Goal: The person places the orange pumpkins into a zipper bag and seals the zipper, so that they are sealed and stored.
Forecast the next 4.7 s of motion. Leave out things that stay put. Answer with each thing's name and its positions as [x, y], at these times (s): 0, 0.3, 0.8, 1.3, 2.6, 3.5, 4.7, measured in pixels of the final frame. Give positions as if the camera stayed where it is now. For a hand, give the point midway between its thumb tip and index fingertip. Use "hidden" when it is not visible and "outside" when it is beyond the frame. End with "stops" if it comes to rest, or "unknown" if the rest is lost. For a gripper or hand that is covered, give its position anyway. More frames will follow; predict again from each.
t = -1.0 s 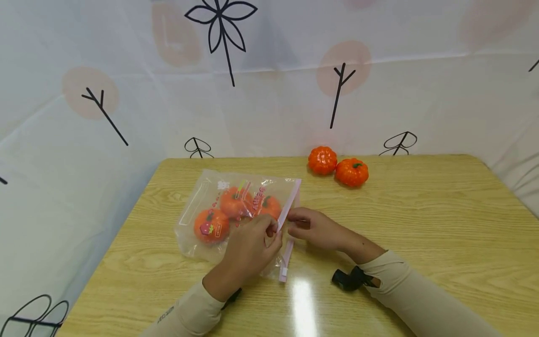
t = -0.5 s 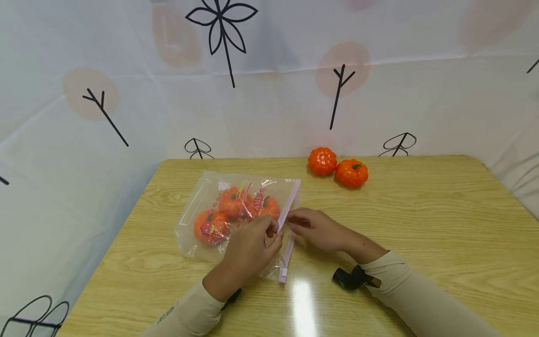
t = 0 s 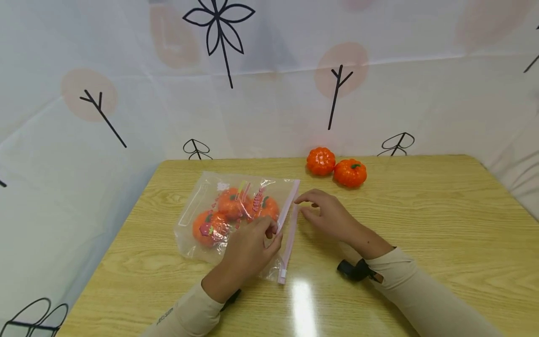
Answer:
small orange pumpkin: [320, 162] [320, 162] [320, 162] [319, 162] [318, 173] [327, 193] [312, 215]
right hand: [306, 207] [311, 200] [320, 176] [321, 166] [318, 175] [334, 192] [319, 211]

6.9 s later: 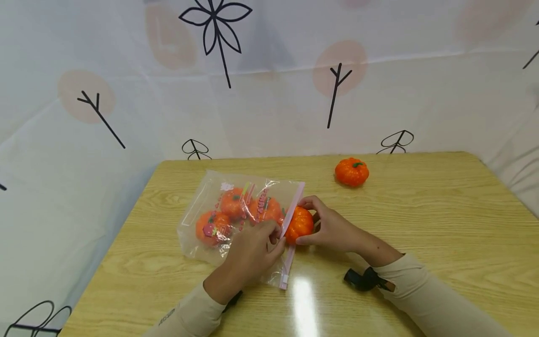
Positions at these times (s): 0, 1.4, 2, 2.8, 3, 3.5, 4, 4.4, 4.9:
small orange pumpkin: [297, 225] [290, 220] [284, 218] [273, 217] stops
right hand: [305, 222] [308, 223] [306, 223] [302, 224] [302, 225] [308, 217] [319, 203] [331, 192] [347, 181]

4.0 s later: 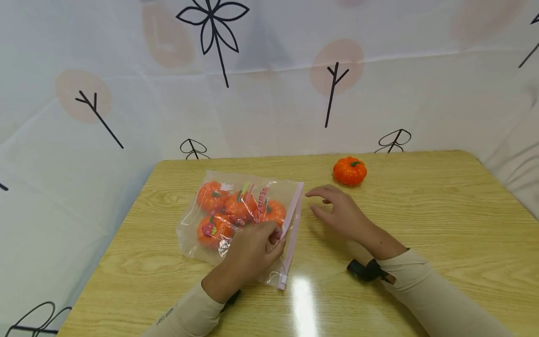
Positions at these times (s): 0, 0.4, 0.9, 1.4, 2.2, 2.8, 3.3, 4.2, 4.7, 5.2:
small orange pumpkin: [349, 171] [349, 171] [348, 171] [349, 171] [350, 171] [350, 171] [348, 173] [340, 180] [336, 186] [335, 190]
right hand: [316, 202] [328, 190] [345, 180] [354, 177] [358, 180] [355, 182] [358, 182] [349, 185] [345, 190] [343, 188]

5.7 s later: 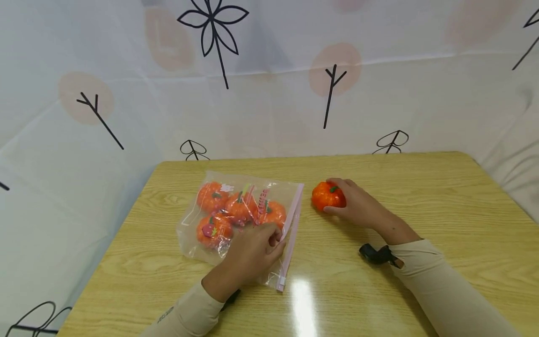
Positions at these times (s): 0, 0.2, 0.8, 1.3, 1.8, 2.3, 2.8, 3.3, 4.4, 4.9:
small orange pumpkin: [328, 198] [325, 201] [313, 216] [305, 228] [302, 237] [300, 241] [300, 236] [302, 230] [294, 237] [290, 240]
right hand: [334, 195] [331, 200] [318, 215] [309, 226] [306, 234] [304, 239] [304, 234] [304, 228] [296, 234] [298, 238]

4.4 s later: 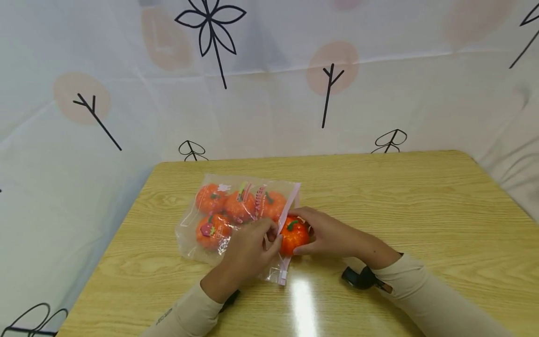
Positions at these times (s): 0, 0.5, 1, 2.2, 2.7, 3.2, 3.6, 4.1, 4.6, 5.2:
small orange pumpkin: [271, 206] [271, 206] [271, 206] [271, 206] [271, 206] [271, 206] [271, 206] [272, 199] [270, 197] [268, 194]
small orange pumpkin: [292, 236] [288, 239] [284, 240] [272, 238] [263, 234] [263, 234] [263, 234] [261, 226] [261, 224] [261, 218]
right hand: [295, 233] [297, 238] [296, 234] [296, 243] [292, 245] [304, 238] [307, 248] [304, 264] [301, 271] [299, 257]

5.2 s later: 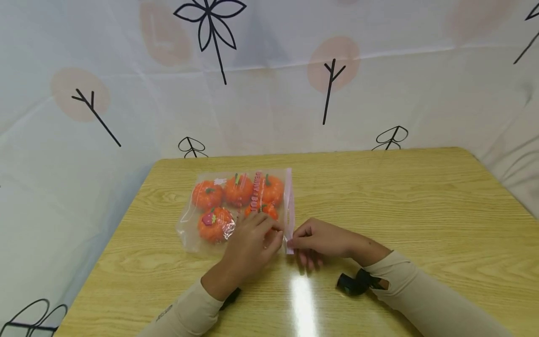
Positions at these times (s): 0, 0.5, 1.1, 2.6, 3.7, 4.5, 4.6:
left hand: [290, 234] [297, 242] stops
right hand: [299, 254] [302, 242] [302, 240] [298, 237] stops

